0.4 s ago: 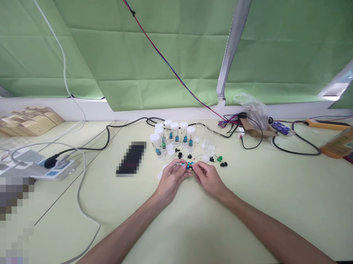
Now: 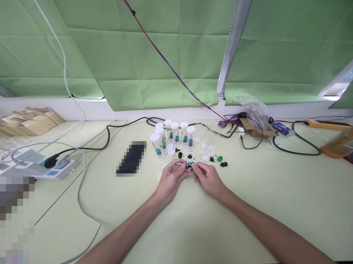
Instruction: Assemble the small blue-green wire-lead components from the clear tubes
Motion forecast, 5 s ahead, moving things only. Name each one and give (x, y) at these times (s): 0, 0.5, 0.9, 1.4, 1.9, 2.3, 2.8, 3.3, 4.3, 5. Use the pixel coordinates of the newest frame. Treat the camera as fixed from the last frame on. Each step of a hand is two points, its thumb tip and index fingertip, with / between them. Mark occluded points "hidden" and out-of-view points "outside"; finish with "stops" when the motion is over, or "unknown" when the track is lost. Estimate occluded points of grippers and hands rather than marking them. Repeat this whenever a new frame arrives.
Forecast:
right hand: (193, 165)/(196, 177) (191, 167)/(192, 172) (194, 165)/(198, 179) (192, 167)/(191, 170) (192, 166)/(194, 175) (194, 165)/(198, 179) (191, 169)/(191, 168) (193, 165)/(197, 178) (193, 166)/(196, 176) (191, 168)/(191, 168)

